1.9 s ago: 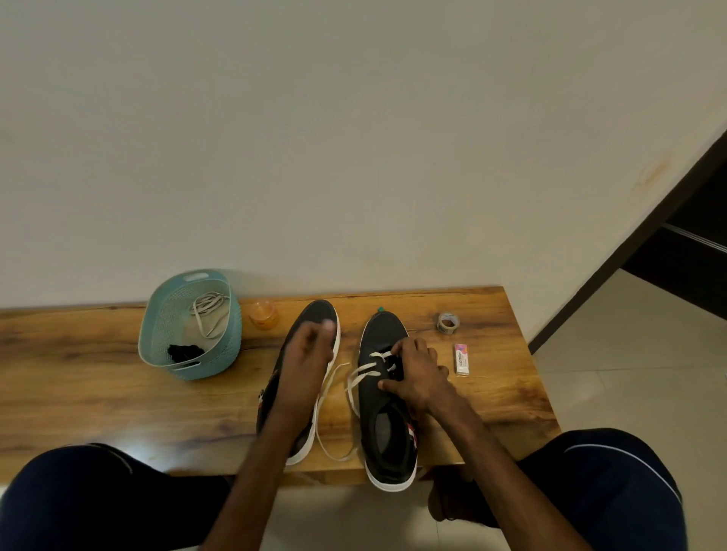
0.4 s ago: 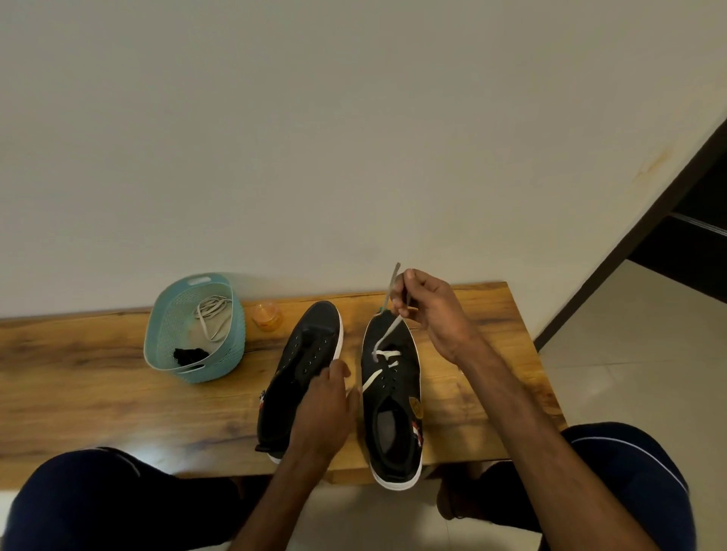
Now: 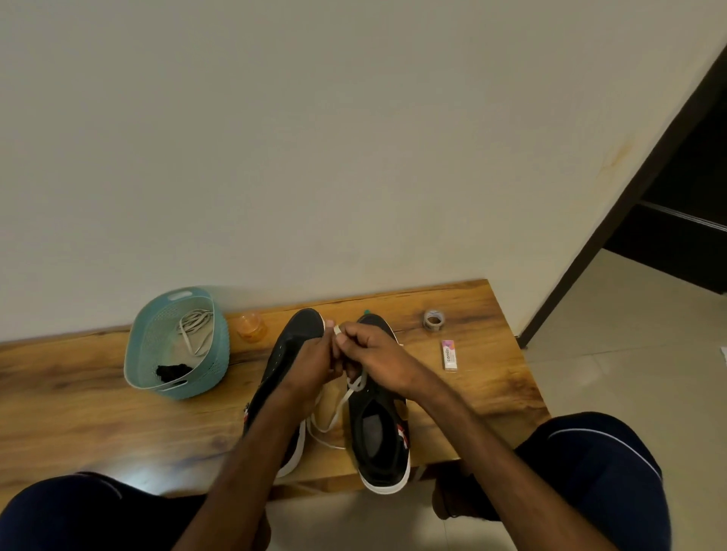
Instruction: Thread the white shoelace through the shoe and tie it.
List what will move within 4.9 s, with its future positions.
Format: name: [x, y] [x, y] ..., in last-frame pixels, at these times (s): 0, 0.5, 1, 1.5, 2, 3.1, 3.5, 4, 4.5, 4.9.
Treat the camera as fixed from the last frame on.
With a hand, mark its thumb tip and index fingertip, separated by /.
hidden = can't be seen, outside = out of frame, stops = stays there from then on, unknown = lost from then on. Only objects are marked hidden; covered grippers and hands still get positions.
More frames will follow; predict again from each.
white shoelace: [350, 389] [359, 371] [355, 375] [372, 358] [373, 355] [374, 363] [364, 364] [373, 362] [373, 362] [335, 367]
left hand: [330, 317]/[345, 364] [294, 269]/[315, 279] [352, 341]/[365, 352] [370, 361]/[370, 360] [379, 363]/[377, 355] [376, 399]/[335, 373] [374, 398]/[330, 376] [375, 390]/[345, 383] [332, 374]/[343, 385] [319, 329]/[337, 325]
right hand: [336, 336]/[338, 358] [309, 413]/[313, 430] [374, 423]/[380, 370] [407, 383]/[386, 371] [406, 381]/[385, 370] [450, 297]/[448, 295] [392, 369]/[387, 369] [410, 336]/[413, 345] [419, 363]/[404, 358] [357, 336]/[346, 343]

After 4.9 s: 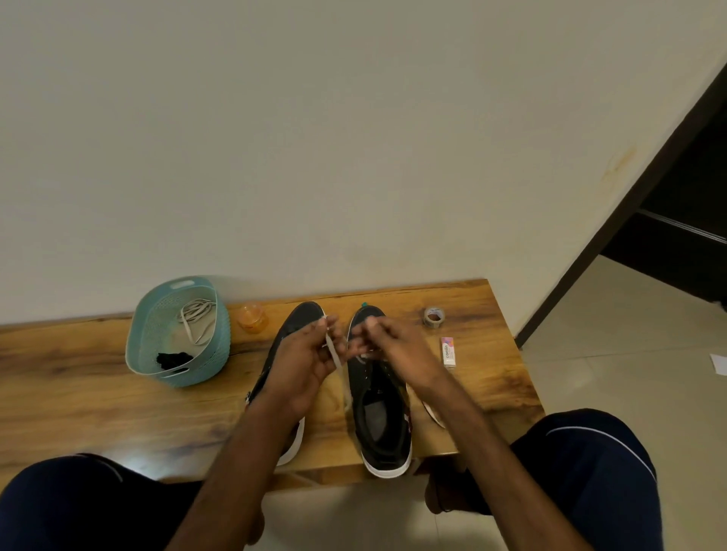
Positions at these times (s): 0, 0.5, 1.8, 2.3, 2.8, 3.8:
white shoelace: [338, 358] [373, 353] [373, 351] [370, 356] [370, 355] [366, 363]
left hand: [324, 320]/[342, 317] [278, 335]/[290, 331] [366, 353]/[376, 358] [367, 364]/[367, 366] [380, 363]/[379, 364] [364, 403]/[332, 384]
right hand: [362, 328]/[350, 335] [401, 326]/[390, 336] [372, 353]/[379, 343] [394, 377]/[387, 364] [397, 375]/[390, 367] [389, 370]/[389, 371]

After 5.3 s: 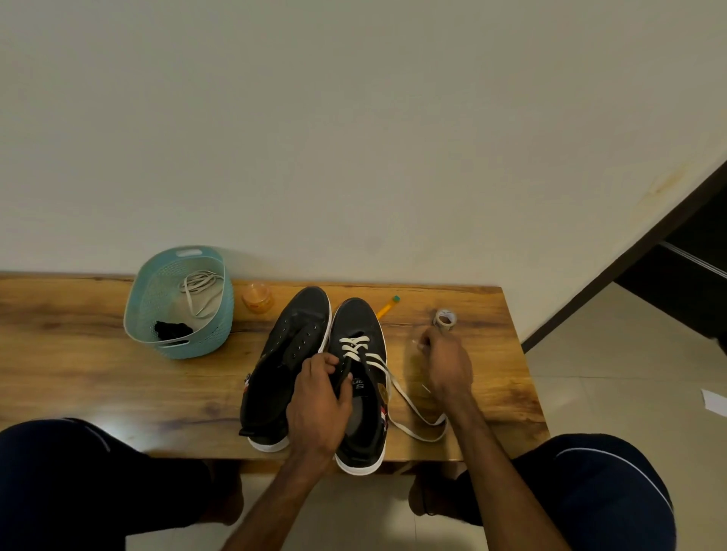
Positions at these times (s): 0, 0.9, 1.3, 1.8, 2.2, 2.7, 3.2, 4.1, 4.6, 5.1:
white shoelace: [373, 359] [379, 359] [358, 349] [377, 359] [359, 352] [360, 349] [357, 355] [358, 366] stops
left hand: [348, 374]/[336, 359] [351, 373]/[341, 358] [350, 375]/[341, 360] [360, 366]/[349, 362] [341, 362]/[343, 357] [345, 364]/[349, 365] [297, 339]/[298, 337] [277, 344]/[294, 343] [318, 401]/[322, 394] [340, 425]/[328, 377]
right hand: [425, 343]/[422, 335] [449, 269]/[440, 265] [367, 353]/[377, 361] [410, 291]/[397, 278] [364, 364]/[361, 364] [359, 359]/[360, 364] [355, 387]/[365, 356] [358, 389]/[397, 386] [403, 360]/[406, 364] [413, 377]/[402, 346]

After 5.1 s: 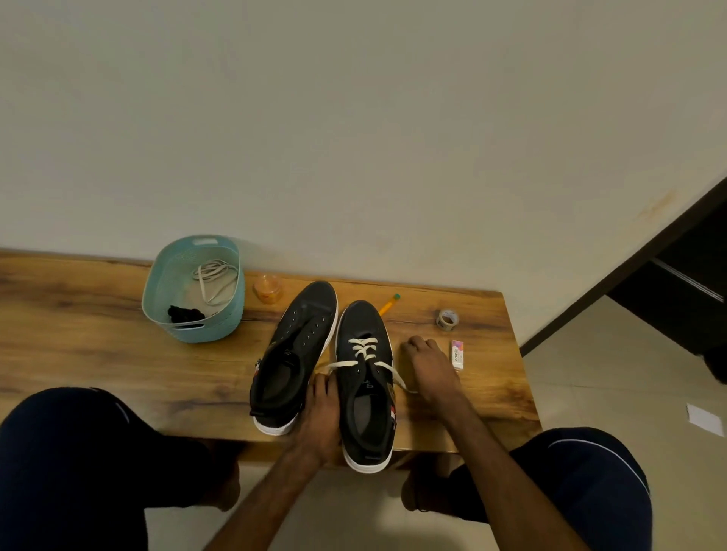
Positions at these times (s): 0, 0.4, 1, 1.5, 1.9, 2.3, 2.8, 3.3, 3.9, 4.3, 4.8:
white shoelace: [363, 354] [365, 355] [381, 354] [379, 353] [380, 353] [374, 367] [371, 367] [364, 367] [374, 359] [372, 368] [360, 392]
black sneaker with white sole: [366, 386] [366, 386] [389, 389] [388, 388] [388, 389] [387, 389] [388, 389] [388, 392] [389, 398] stops
left hand: [345, 413]/[335, 367] [339, 396]/[335, 374] [387, 381]/[378, 369] [381, 381]/[378, 371] [378, 371]/[380, 369] [290, 342]/[295, 346] [322, 362]/[333, 362] [303, 386]/[312, 388] [331, 365]/[337, 351] [336, 249]/[365, 266] [341, 265]/[371, 285]
right hand: [416, 372]/[406, 342] [415, 342]/[409, 336] [407, 366]/[402, 362] [390, 372]/[386, 368] [384, 385]/[388, 368] [388, 388]/[415, 343] [389, 389]/[415, 345] [377, 364]/[378, 342] [367, 302]/[364, 331] [352, 307]/[345, 333] [378, 353]/[373, 350]

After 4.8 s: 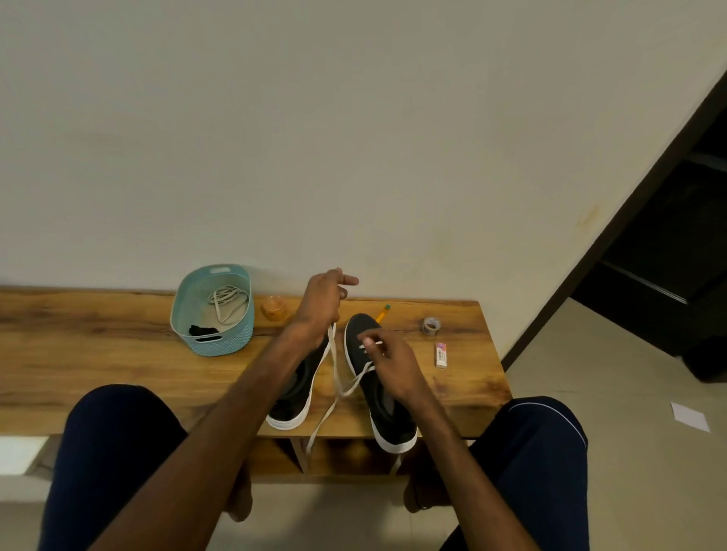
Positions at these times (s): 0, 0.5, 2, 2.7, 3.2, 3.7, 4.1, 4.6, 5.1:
white shoelace: [354, 373] [378, 351] [373, 359] [373, 361] [372, 360] [379, 368] [373, 362] stops
left hand: [335, 273]/[358, 287] [372, 351]/[374, 345] [375, 390]/[338, 367] [377, 386]/[351, 377] [337, 313]/[346, 337] [369, 276]/[381, 283] [360, 375]/[357, 368] [353, 379]/[357, 372] [339, 359]/[345, 377]
right hand: [368, 346]/[364, 344] [390, 366]/[391, 362] [434, 335]/[430, 336] [421, 364]/[419, 364] [445, 318]/[440, 326] [417, 253]/[412, 259] [403, 351]/[407, 365] [381, 382]/[392, 367] [392, 385]/[396, 367]

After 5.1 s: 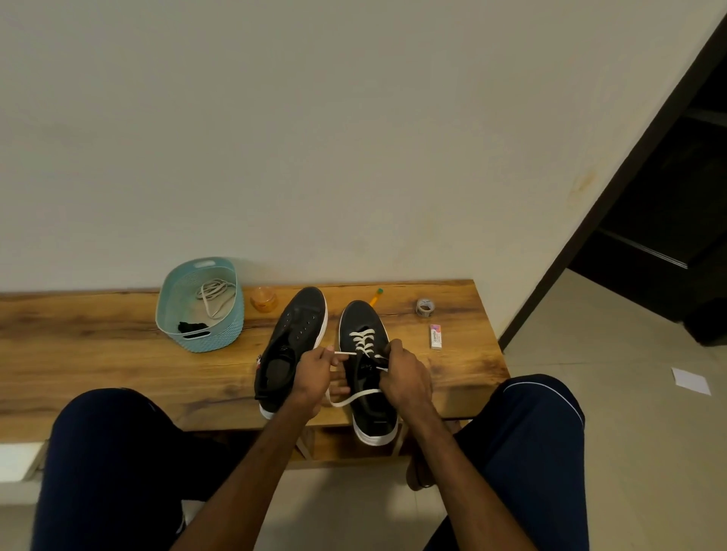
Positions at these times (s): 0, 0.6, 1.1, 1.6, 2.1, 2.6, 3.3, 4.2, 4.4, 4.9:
left hand: [329, 348]/[336, 365] [285, 292]/[296, 310] [333, 259]/[334, 241] [337, 236]/[343, 234] [340, 229]/[341, 229] [345, 233]/[351, 231] [352, 231]/[356, 224] [362, 248]/[346, 256] [368, 262]/[353, 266] [355, 274]/[343, 278]
right hand: [385, 370]/[388, 352] [391, 325]/[382, 342] [374, 226]/[368, 231] [367, 216]/[359, 217] [364, 214]/[362, 215] [374, 213]/[362, 216] [375, 211]/[362, 211] [362, 243]/[355, 246] [374, 245]/[372, 243] [362, 286]/[361, 288]

